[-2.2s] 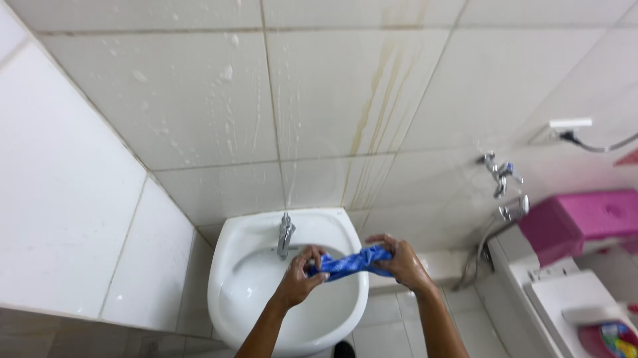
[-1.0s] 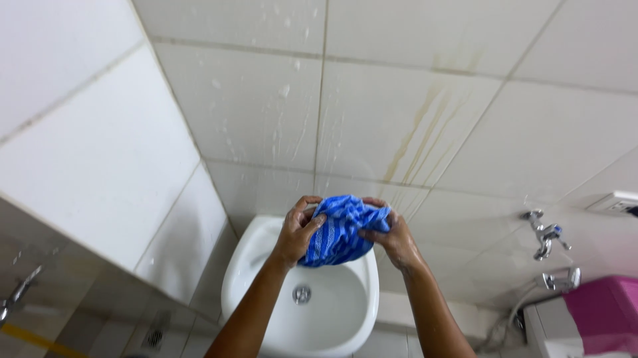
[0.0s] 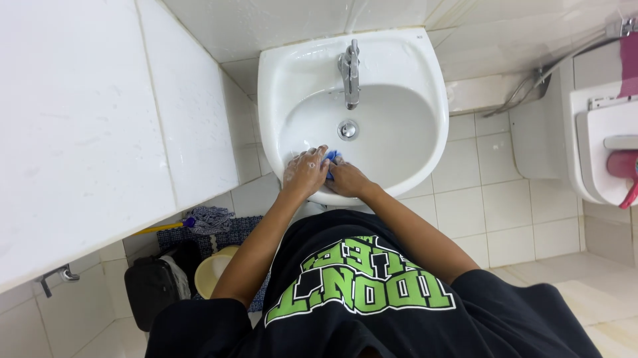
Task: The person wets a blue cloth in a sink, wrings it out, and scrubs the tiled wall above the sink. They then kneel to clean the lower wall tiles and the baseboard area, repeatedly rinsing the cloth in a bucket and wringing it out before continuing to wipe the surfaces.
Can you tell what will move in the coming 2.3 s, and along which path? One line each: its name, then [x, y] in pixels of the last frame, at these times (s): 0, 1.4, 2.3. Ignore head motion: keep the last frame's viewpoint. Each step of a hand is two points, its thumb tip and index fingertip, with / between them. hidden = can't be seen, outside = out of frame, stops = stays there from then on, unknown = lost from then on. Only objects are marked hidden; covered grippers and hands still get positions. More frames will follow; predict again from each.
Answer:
blue striped cloth: [332, 162] [351, 158] [311, 158]
left hand: [328, 161]/[324, 148] [334, 154]/[328, 165] [302, 128]/[300, 134]
right hand: [323, 181]/[328, 165] [361, 164]/[367, 152] [403, 148]/[405, 145]

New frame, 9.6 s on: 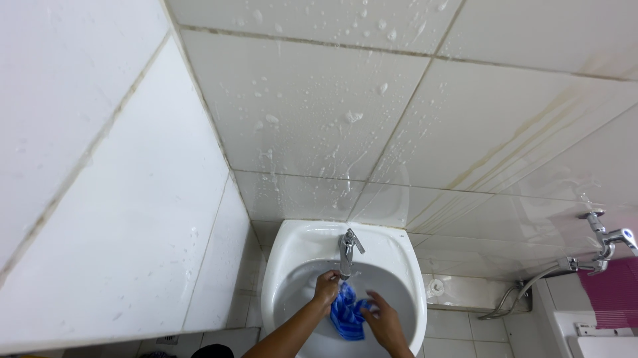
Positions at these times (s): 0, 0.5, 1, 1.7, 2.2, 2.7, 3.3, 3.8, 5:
blue striped cloth: [348, 312] [340, 317] [336, 319] [338, 323] [342, 314] [347, 314] [324, 319] [323, 321] [332, 299]
chrome faucet lever: [355, 241] [355, 241] [351, 246] [340, 240] stops
left hand: [339, 280]/[346, 278] [335, 286]/[334, 282] [327, 286]/[327, 284] [331, 296]/[333, 295] [321, 299]/[324, 298] [350, 323]/[345, 302] [315, 325]/[317, 311] [320, 329]/[318, 311] [299, 322]/[295, 299]
right hand: [367, 308]/[372, 291] [340, 275]/[355, 253] [335, 261]/[360, 245] [352, 298]/[354, 279] [365, 321]/[372, 317] [356, 313]/[359, 304] [345, 316]/[357, 305] [346, 348]/[353, 343] [331, 316]/[341, 302]

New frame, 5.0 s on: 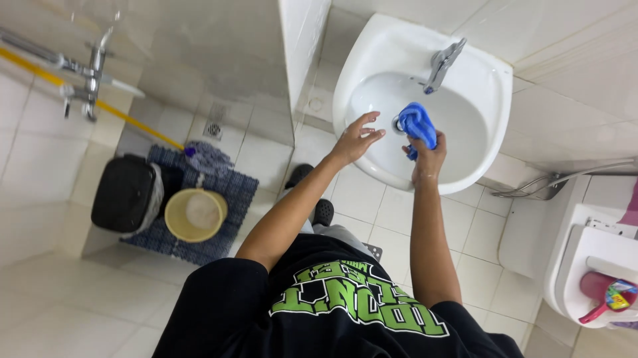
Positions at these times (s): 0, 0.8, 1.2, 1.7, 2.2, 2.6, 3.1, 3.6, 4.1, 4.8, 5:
blue striped cloth: [418, 125] [361, 111] [244, 116] [149, 114] [164, 130] [172, 132] [146, 210] [219, 258] [235, 248] [240, 264] [236, 255]
left hand: [385, 135]/[378, 117] [290, 141]/[293, 131] [225, 105]/[236, 103] [145, 115]/[137, 105] [161, 140]/[158, 136] [177, 147]/[173, 143] [138, 220]/[138, 219] [220, 270]/[217, 272] [241, 271]/[238, 271] [244, 264]/[233, 261] [244, 259]/[234, 255]
right hand: [412, 140]/[425, 131] [353, 120]/[372, 106] [246, 129]/[256, 104] [154, 113]/[147, 92] [153, 118]/[156, 112] [156, 125]/[167, 129] [136, 195]/[144, 195] [219, 258]/[219, 247] [256, 259]/[243, 255] [244, 265]/[245, 260] [234, 249]/[232, 243]

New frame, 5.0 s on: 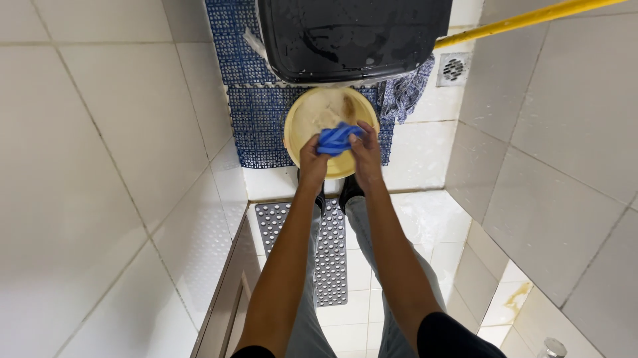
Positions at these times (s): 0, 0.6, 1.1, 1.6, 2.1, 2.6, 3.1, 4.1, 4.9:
blue striped cloth: [338, 138] [325, 140] [321, 144] [318, 148] [374, 153] outside outside outside outside
left hand: [331, 151]/[330, 133] [313, 123]/[319, 138] [299, 128]/[311, 145] [296, 131]/[302, 145] [358, 157]/[356, 155] outside outside outside outside
right hand: [355, 135]/[358, 123] [325, 126]/[321, 134] [318, 136]/[314, 142] [331, 122]/[331, 118] [398, 144]/[379, 141] outside outside outside outside

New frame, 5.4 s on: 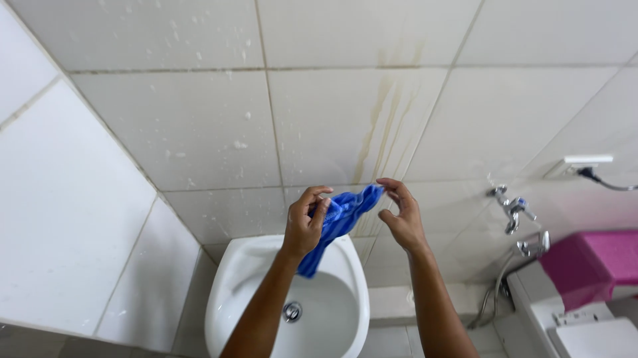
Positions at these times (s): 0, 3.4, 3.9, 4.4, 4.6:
blue striped cloth: [337, 219] [423, 21] outside outside outside
left hand: [329, 201]/[332, 192] [401, 56]/[421, 16] outside outside [375, 1]/outside
right hand: [373, 218]/[374, 182] [409, 64]/[423, 23] outside outside [375, 4]/outside

